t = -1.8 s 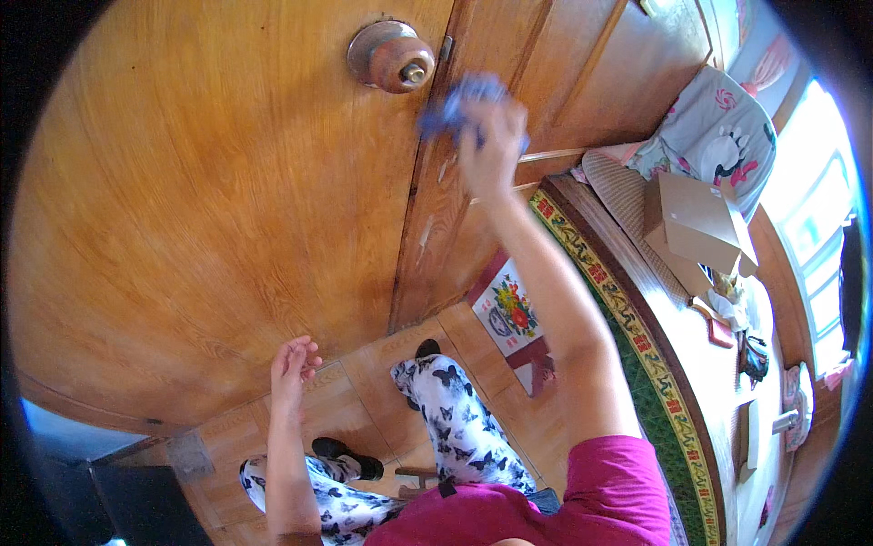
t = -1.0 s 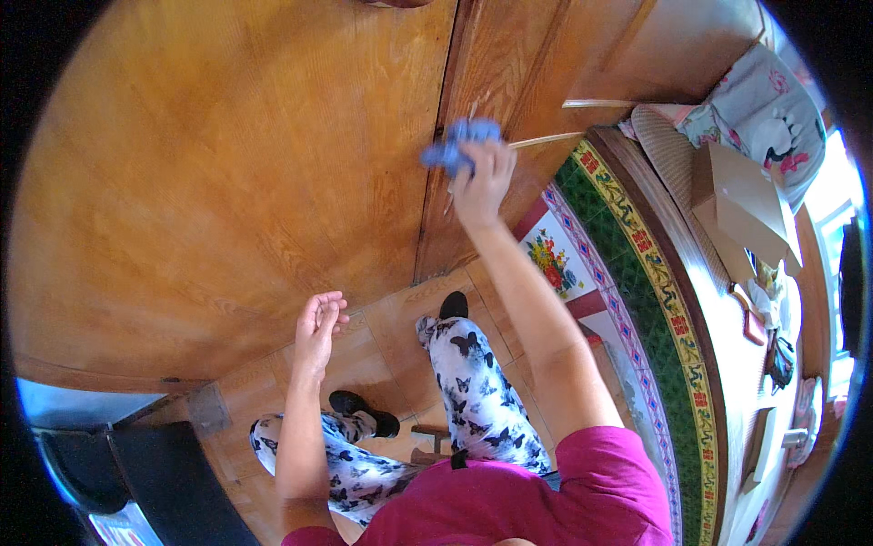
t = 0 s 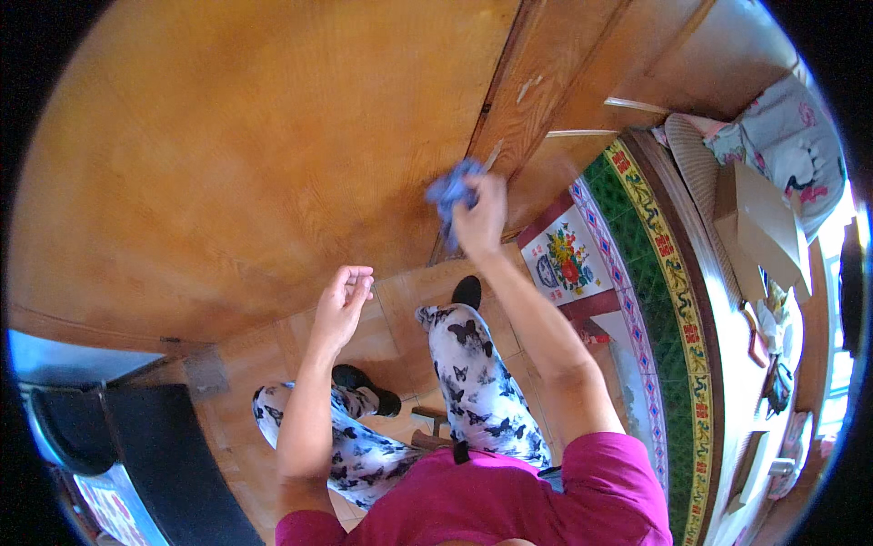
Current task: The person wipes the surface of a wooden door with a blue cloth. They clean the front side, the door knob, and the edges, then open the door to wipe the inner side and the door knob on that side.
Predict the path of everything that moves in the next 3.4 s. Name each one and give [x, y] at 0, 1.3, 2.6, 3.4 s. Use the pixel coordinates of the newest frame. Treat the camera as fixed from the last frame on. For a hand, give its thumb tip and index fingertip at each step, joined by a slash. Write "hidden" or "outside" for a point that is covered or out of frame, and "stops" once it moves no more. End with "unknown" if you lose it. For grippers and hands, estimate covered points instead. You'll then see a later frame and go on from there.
blue cloth: [454, 194] hidden [70, 157] hidden
right hand: [464, 198]/[469, 184] [394, 288]/[393, 275] [506, 158]/[506, 139] unknown

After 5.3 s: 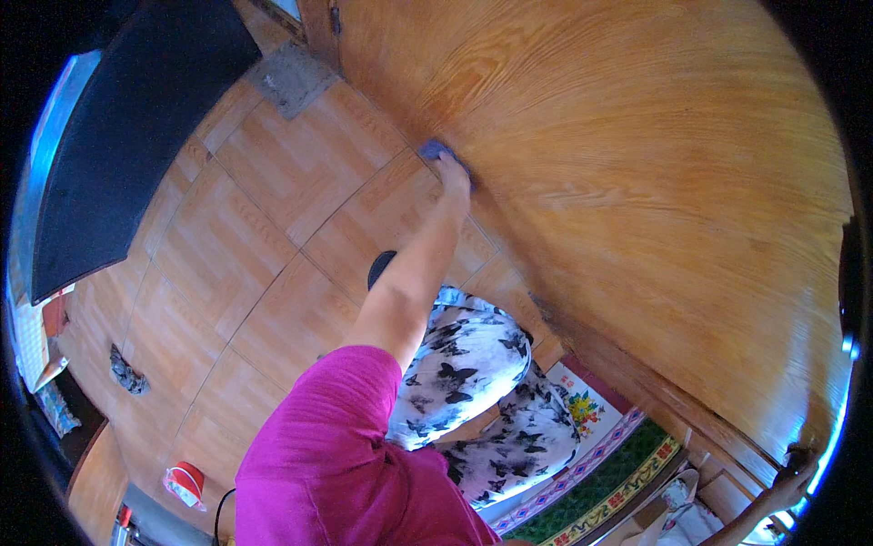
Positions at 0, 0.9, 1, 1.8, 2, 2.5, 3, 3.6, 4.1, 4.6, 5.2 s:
blue cloth: [441, 156] [425, 139] [453, 152] [365, 17] [425, 133] [749, 166] [441, 157] [706, 212] [550, 189] [492, 197] [525, 192]
left hand: [439, 148]/[437, 147] [422, 132]/[421, 138] [443, 143]/[443, 146] [378, 20]/[358, 8] [425, 130]/[427, 130] [747, 232]/[775, 162] [449, 152]/[445, 146] [695, 249]/[728, 222] [558, 207]/[545, 177] [496, 191]/[500, 186] [528, 188]/[515, 185]

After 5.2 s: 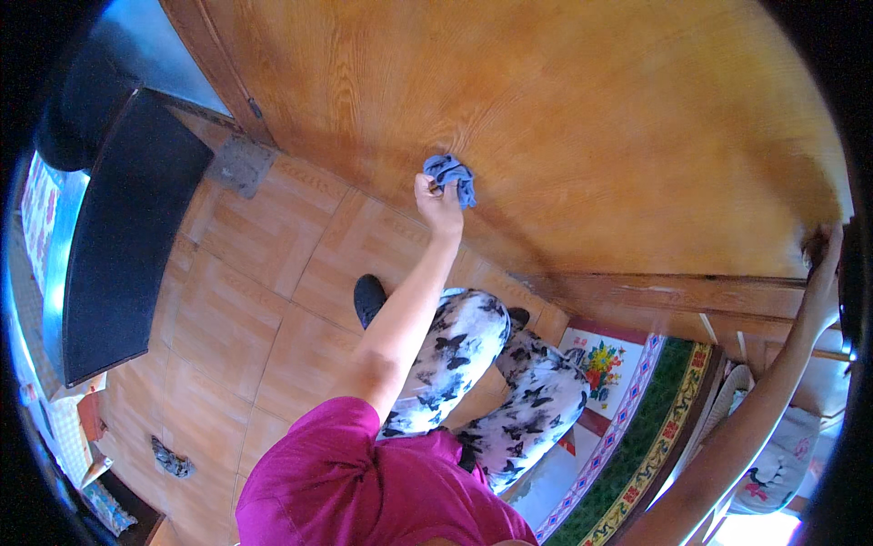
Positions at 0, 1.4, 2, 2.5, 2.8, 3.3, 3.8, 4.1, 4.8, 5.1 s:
blue cloth: [450, 177] [521, 27] hidden [530, 119] outside hidden hidden hidden hidden hidden
left hand: [452, 173]/[439, 175] [493, 39]/[499, 14] unknown
right hand: [834, 221]/[824, 218] [827, 221]/[829, 208] [823, 220]/[811, 239] [823, 223]/[813, 245] [822, 226]/[814, 247] [828, 250]/[815, 252] [828, 248]/[815, 258] [822, 250]/[811, 262] [820, 258]/[809, 267] [821, 264]/[809, 270]

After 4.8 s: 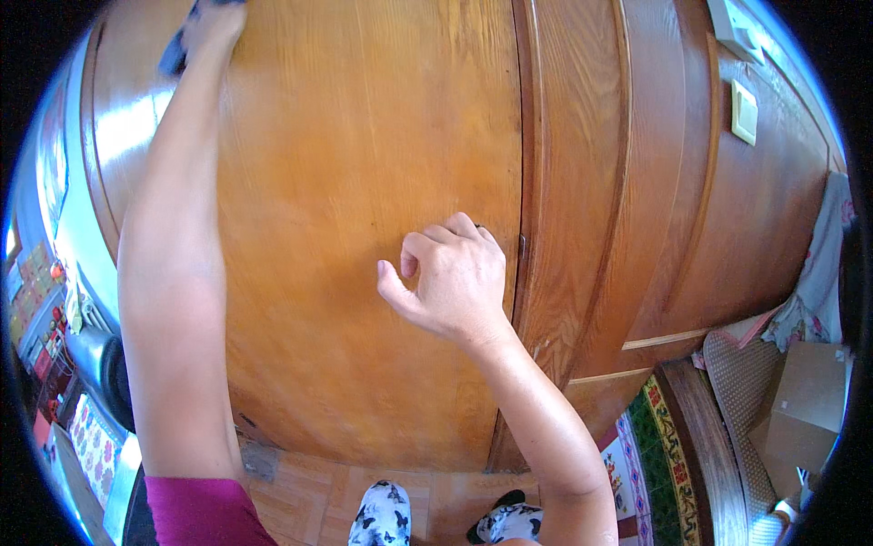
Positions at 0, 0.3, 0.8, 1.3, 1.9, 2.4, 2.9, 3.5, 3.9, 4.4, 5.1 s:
blue cloth: [180, 45] [230, 72] [404, 192] [455, 10] [419, 166] [416, 190] [396, 115] [468, 408] [538, 245] [500, 253] [495, 260]
left hand: [231, 0]/outside outside [394, 214]/[431, 188] [430, 3]/outside [409, 173]/[446, 156] [419, 205]/[460, 185] [410, 135]/[433, 89] [443, 416]/[464, 397] [462, 304]/[464, 240] [449, 281]/[462, 242] [442, 281]/[457, 239]
right hand: [392, 269]/[423, 275] [385, 274]/[415, 282] [401, 265]/[426, 274] [406, 272]/[423, 274] [469, 433]/[470, 414] [483, 502]/[485, 501] [482, 500]/[486, 499] [493, 444]/[483, 427] [527, 245]/[534, 222] [507, 262]/[486, 239] [481, 270]/[492, 251]

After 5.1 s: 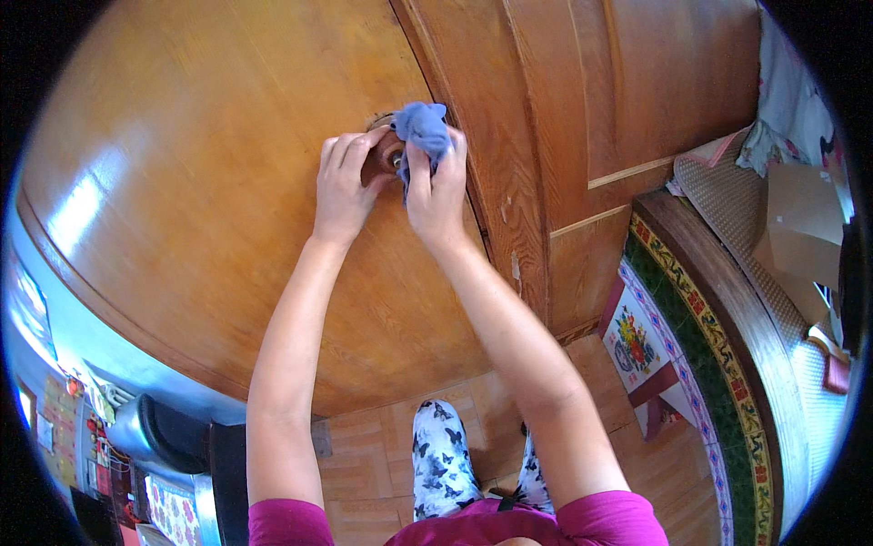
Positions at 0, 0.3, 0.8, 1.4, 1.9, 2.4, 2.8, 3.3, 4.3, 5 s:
blue cloth: [423, 134] [407, 215] [425, 155] [423, 156] [400, 119] [379, 239] [378, 213] [398, 115] [380, 136] [503, 190]
left hand: [390, 174]/[383, 130] [396, 172]/[385, 129] [387, 173]/[383, 129] [382, 171]/[378, 131] [383, 176]/[382, 131] [391, 176]/[386, 129] [347, 199]/[362, 189] [403, 109]/[386, 116] [380, 149]/[372, 148] [458, 207]/[424, 172]
right hand: [412, 147]/[418, 127] [413, 227]/[419, 207] [417, 160]/[422, 146] [424, 157]/[422, 140] [423, 130]/[401, 101] [386, 237]/[391, 207] [436, 229]/[454, 190] [420, 171]/[431, 137] [438, 166]/[432, 132] [498, 178]/[527, 150]

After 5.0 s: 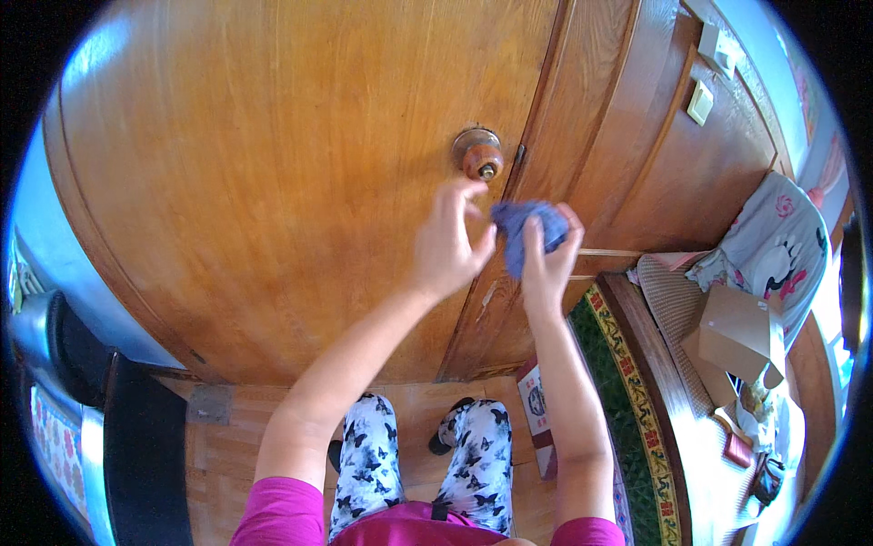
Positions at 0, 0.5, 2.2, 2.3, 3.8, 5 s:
blue cloth: [528, 229] [493, 147] [498, 215] [503, 215] [505, 163] [451, 216]
left hand: [491, 228]/[480, 188] [473, 186]/[467, 147] [414, 179]/[436, 159] [415, 179]/[435, 159] [408, 185]/[425, 161] [447, 176]/[451, 136]
right hand: [532, 219]/[557, 207] [481, 126]/[495, 118] [494, 219]/[491, 204] [503, 210]/[507, 194] [492, 199]/[517, 169] [446, 234]/[468, 213]

